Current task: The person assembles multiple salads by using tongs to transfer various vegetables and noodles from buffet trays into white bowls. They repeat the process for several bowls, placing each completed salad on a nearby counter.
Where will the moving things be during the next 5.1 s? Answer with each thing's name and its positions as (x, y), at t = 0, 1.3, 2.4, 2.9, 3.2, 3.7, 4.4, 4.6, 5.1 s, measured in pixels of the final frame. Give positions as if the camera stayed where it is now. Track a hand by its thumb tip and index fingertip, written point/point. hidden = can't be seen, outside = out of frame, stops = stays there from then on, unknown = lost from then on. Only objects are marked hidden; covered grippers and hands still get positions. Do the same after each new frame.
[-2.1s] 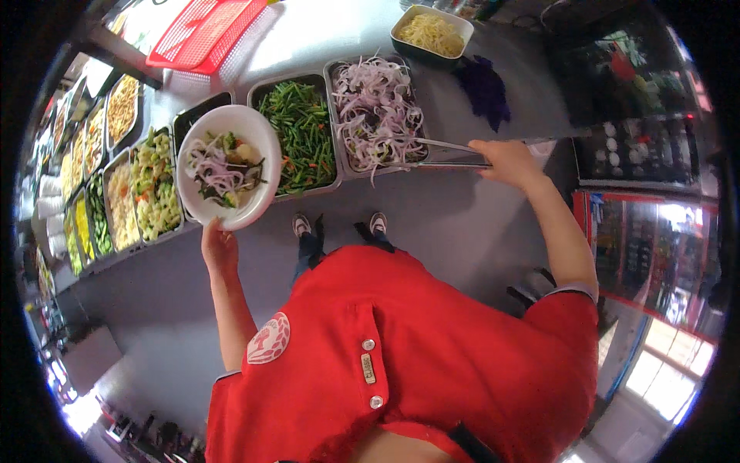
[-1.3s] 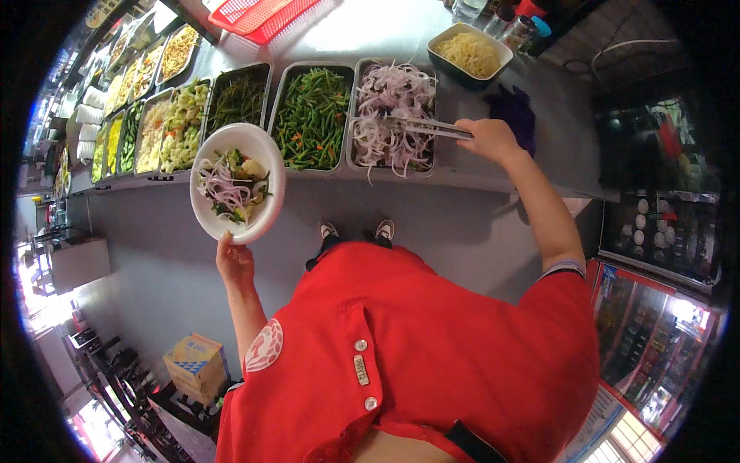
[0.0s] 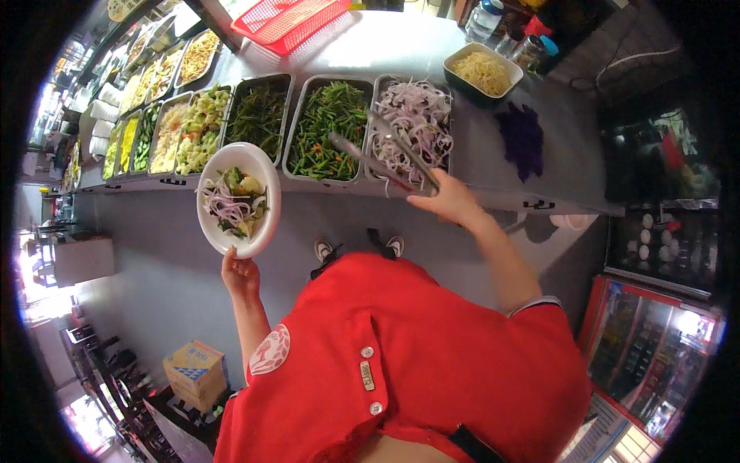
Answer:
white salad bowl: (238, 200) (225, 191) (252, 171) (246, 176) (245, 177) (218, 173) (142, 182) (137, 179) (126, 168)
metal tongs: (393, 159) (347, 184) (355, 151) (356, 164) (358, 154) (356, 134) (133, 182) (130, 166) (116, 141)
portion of green beans: hidden hidden (340, 124) (338, 137) (339, 127) (335, 101) (126, 180) (135, 173) (124, 164)
left hand: (230, 249)/(233, 236) (202, 224)/(208, 214) (231, 206)/(235, 197) (228, 212)/(231, 205) (229, 209)/(232, 202) (207, 205)/(211, 198) (141, 211)/(144, 206) (135, 208)/(137, 205) (120, 195)/(122, 191)
right hand: (411, 200)/(430, 181) (338, 214)/(359, 216) (356, 179)/(372, 180) (357, 192)/(372, 191) (362, 181)/(377, 182) (354, 156)/(369, 161) (135, 196)/(146, 189) (132, 181)/(144, 169) (119, 147)/(125, 137)

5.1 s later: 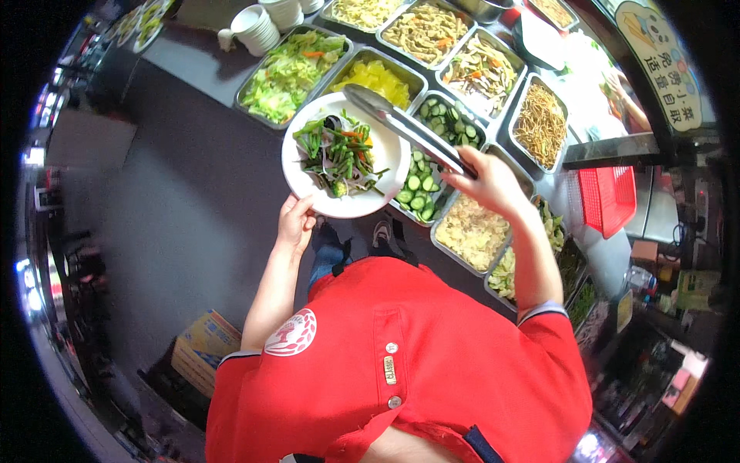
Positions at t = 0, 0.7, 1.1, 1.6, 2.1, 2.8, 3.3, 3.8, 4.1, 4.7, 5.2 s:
white salad bowl: (346, 154) (377, 115) (375, 107) (381, 105) (380, 97) (340, 90) (317, 93) (315, 90) (327, 83) (311, 93) (289, 140)
metal tongs: (412, 132) (482, 126) (544, 164) (573, 154) (597, 127) (413, 81) (440, 65) (448, 57) (459, 59) (444, 57) (391, 152)
portion of green beans: (345, 145) (377, 114) (376, 109) (382, 108) (381, 97) (335, 103) (313, 105) (310, 101) (323, 96) (307, 107) (280, 151)
portion of brown noodles: hidden (539, 130) (539, 130) (556, 116) (557, 50) (356, 84) (329, 89) (326, 88) (340, 80) (325, 89) (300, 135)
left hand: (310, 196)/(310, 185) (326, 126)/(333, 121) (325, 116)/(331, 111) (332, 114)/(338, 109) (333, 114)/(339, 109) (295, 119)/(300, 115) (275, 123)/(281, 117) (276, 119)/(281, 114) (286, 111)/(290, 109) (270, 124)/(274, 118) (253, 167)/(257, 159)
right hand: (444, 178)/(455, 166) (481, 171)/(497, 170) (540, 190)/(551, 200) (571, 182)/(574, 189) (595, 183)/(597, 181) (422, 133)/(443, 135) (440, 94)/(461, 104) (450, 81)/(462, 89) (461, 83)/(469, 90) (444, 79)/(462, 88) (403, 192)/(432, 183)

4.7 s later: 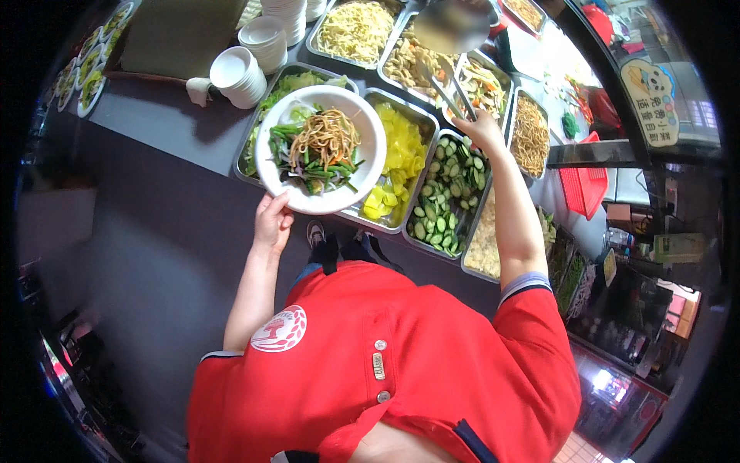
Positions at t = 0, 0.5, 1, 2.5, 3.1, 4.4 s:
white salad bowl: (320, 149) (297, 197) (316, 186) (326, 181) stops
metal tongs: (449, 91) (416, 201) (434, 190) (474, 186) (478, 182) (383, 208)
portion of green beans: (320, 168) (293, 213) (312, 202) (323, 198) stops
portion of brown noodles: (326, 137) (302, 186) (325, 173) (337, 169) (337, 166) (326, 169)
portion of yellow radish slices: hidden (387, 165) (405, 153) (419, 140) (422, 126) (318, 181)
left hand: (284, 193)/(284, 184) (267, 236)/(268, 224) (284, 220)/(285, 210) (296, 210)/(300, 204) (298, 210)/(301, 202) (302, 209)/(306, 202)
right hand: (454, 118)/(466, 121) (436, 239)/(458, 224) (443, 228)/(453, 225) (478, 233)/(492, 234) (484, 238)/(497, 231) (403, 252)/(421, 244)

